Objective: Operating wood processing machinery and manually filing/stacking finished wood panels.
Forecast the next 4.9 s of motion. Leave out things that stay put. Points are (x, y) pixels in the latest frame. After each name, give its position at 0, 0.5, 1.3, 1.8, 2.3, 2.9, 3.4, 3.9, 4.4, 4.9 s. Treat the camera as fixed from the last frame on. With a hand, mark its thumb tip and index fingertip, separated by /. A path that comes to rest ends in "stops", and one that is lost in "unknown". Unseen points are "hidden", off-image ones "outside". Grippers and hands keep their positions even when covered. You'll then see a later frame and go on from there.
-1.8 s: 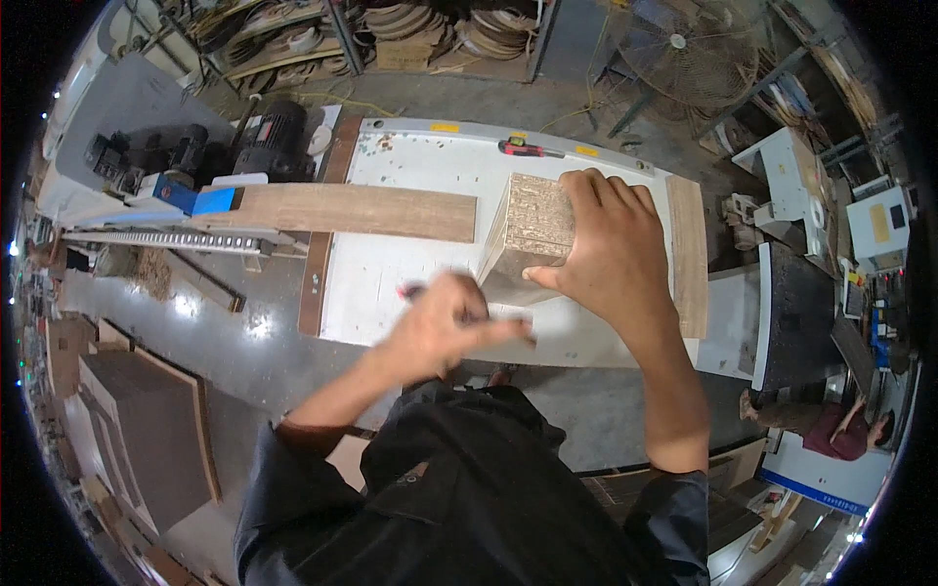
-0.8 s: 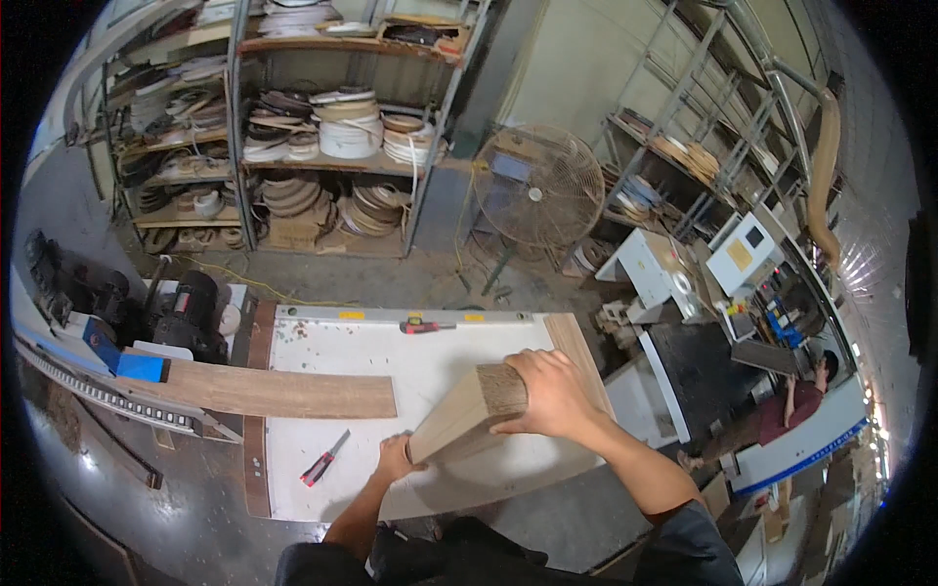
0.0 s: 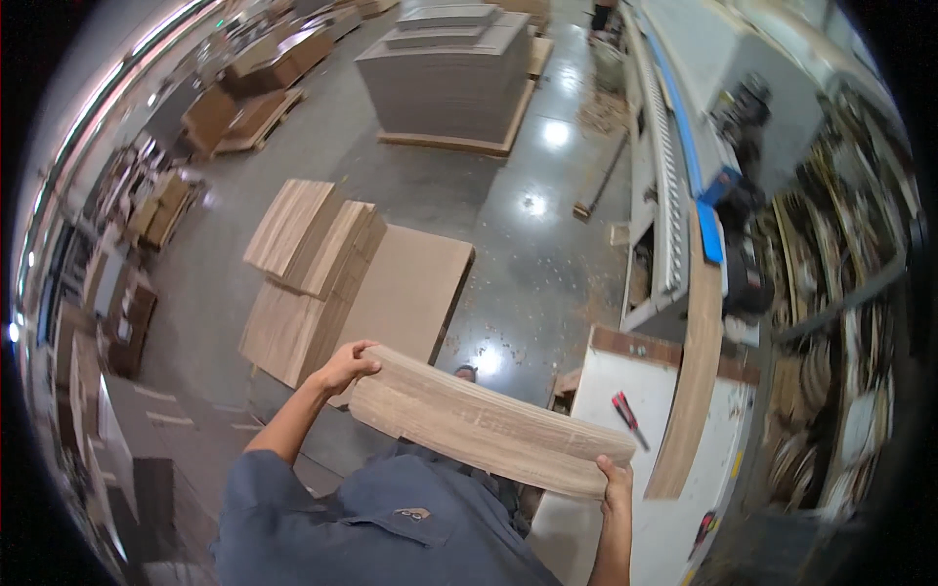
stack of wood-grain panels: (487, 426) (367, 317) (326, 218) (323, 229) (331, 245) (327, 235) (334, 241) (331, 244) stops
left hand: (380, 368)/(385, 349) (302, 355)/(304, 351) (286, 294)/(287, 300) (299, 288)/(302, 297) (308, 298)/(308, 306) (301, 286)/(312, 293) (306, 292)/(312, 306) (303, 293)/(312, 311) (299, 314)/(317, 309) (326, 311)/(344, 320)
right hand: (599, 459)/(609, 445) (472, 265)/(483, 260) (358, 178)/(373, 180) (347, 193)/(361, 195) (361, 210)/(373, 207) (349, 203)/(348, 214) (353, 203)/(361, 210) (354, 193)/(363, 206) (366, 187)/(366, 209) (375, 206)/(379, 216)

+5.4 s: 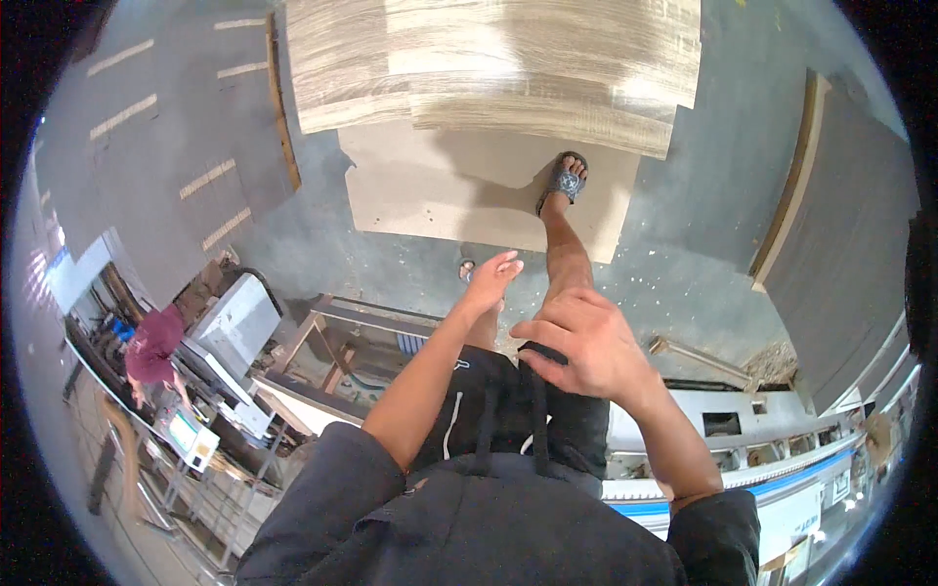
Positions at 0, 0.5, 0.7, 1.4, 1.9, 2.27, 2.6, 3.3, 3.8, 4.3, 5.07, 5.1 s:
red-handled hand file: hidden hidden (409, 453) (409, 453) (409, 453) (409, 453) (409, 453) (419, 440) (438, 461) stops
long wood-grain panel: hidden hidden (377, 438) (377, 438) (377, 438) (377, 438) (377, 438) (377, 438) (367, 426) (347, 427) (340, 433) (340, 434)
long wood-grain panel: hidden hidden hidden (439, 476) (439, 476) (439, 476) (439, 476) (439, 476) (439, 476) (417, 453) (352, 442) (352, 442)
left hand: (519, 265)/(515, 254) (387, 331)/(385, 313) (382, 407)/(374, 397) (425, 444)/(420, 439) (388, 427)/(387, 418) (364, 417)/(363, 408) (345, 428)/(349, 424) (417, 439)/(429, 448) (422, 460)/(434, 469) (431, 466)/(446, 473) (355, 446)/(368, 443) (352, 445)/(365, 442)
right hand: (531, 352)/(521, 331) (337, 580)/outside outside (377, 512)/(374, 510) (537, 282)/(537, 274) (401, 298)/(402, 290) (265, 321)/(267, 320) (309, 400)/(307, 396) (360, 433)/(361, 440) (343, 428)/(339, 431) (344, 437)/(343, 447) (344, 438)/(342, 448)

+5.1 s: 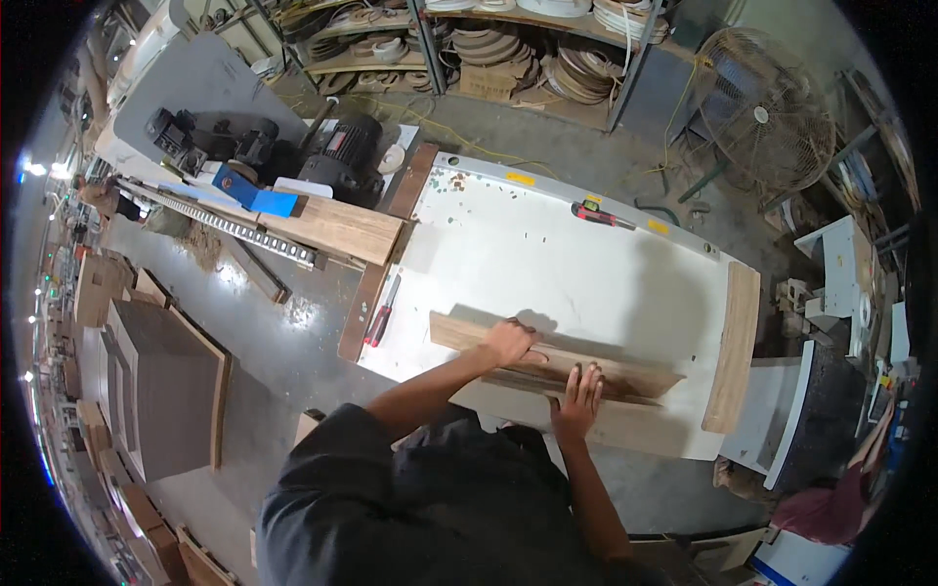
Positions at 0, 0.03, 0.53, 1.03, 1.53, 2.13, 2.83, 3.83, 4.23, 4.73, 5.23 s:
long wood-grain panel: (564, 390) (565, 390) (539, 399) (538, 393) (559, 391) (556, 390) (553, 392) (556, 385) (551, 389) (525, 385) (527, 382)
long wood-grain panel: (554, 359) (551, 363) (537, 385) (534, 380) (560, 377) (558, 378) (554, 382) (558, 377) (551, 382) (526, 377) (527, 375)
long wood-grain panel: (337, 226) (337, 226) (337, 226) (337, 226) (337, 226) (490, 290) (529, 367) (553, 371) (548, 379) (527, 372) (528, 370)
long wood-grain panel: hidden hidden hidden (283, 217) (283, 217) (283, 217) (326, 218) (506, 341) (529, 389) (525, 400) (525, 399)
left hand: (545, 359)/(530, 337) (543, 370)/(531, 347) (495, 387)/(490, 365) (467, 380)/(427, 338) (450, 342)/(447, 316) (538, 294)/(516, 279) (427, 228)/(424, 216) (603, 350)/(600, 339) (550, 405)/(551, 373) (449, 371)/(428, 333) (456, 375)/(433, 333)
right hand: (549, 391)/(573, 365) (549, 392)/(574, 366) (562, 400)/(572, 383) (583, 411)/(596, 388) (584, 411)/(595, 392) (578, 408)/(592, 383) (581, 411)/(602, 387) (575, 407)/(614, 370) (579, 404)/(602, 379) (582, 412)/(601, 385) (581, 412)/(603, 387)

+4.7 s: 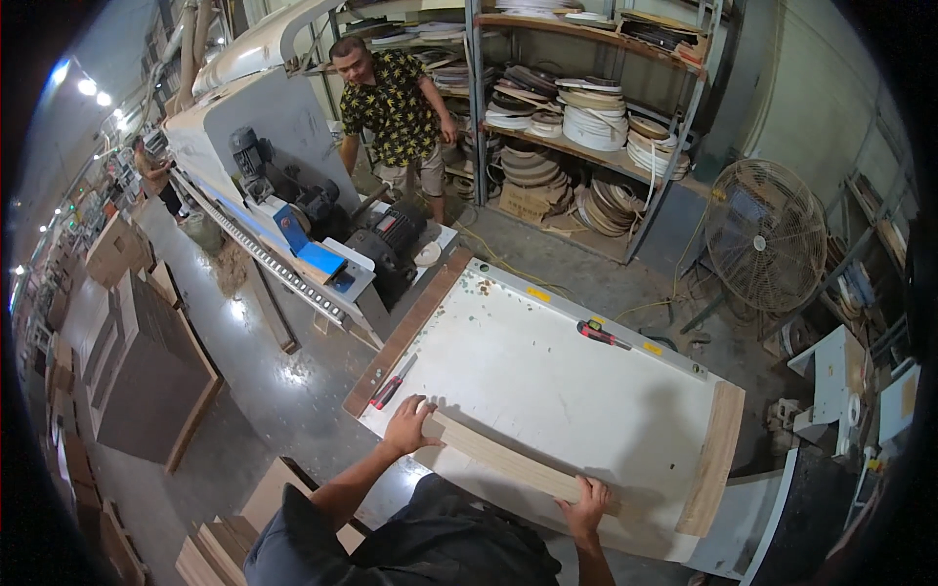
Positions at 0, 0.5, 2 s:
long wood-grain panel: (510, 467) (512, 465) (535, 480)
long wood-grain panel: (511, 461) (513, 459) (537, 475)
long wood-grain panel: (513, 457) (515, 455) (538, 469)
long wood-grain panel: (514, 453) (515, 450) (539, 454)
left hand: (443, 442)/(433, 406) (449, 448)/(436, 407) (466, 454)/(442, 410)
right hand: (558, 502)/(579, 478) (557, 501)/(581, 479) (612, 518)/(639, 498)

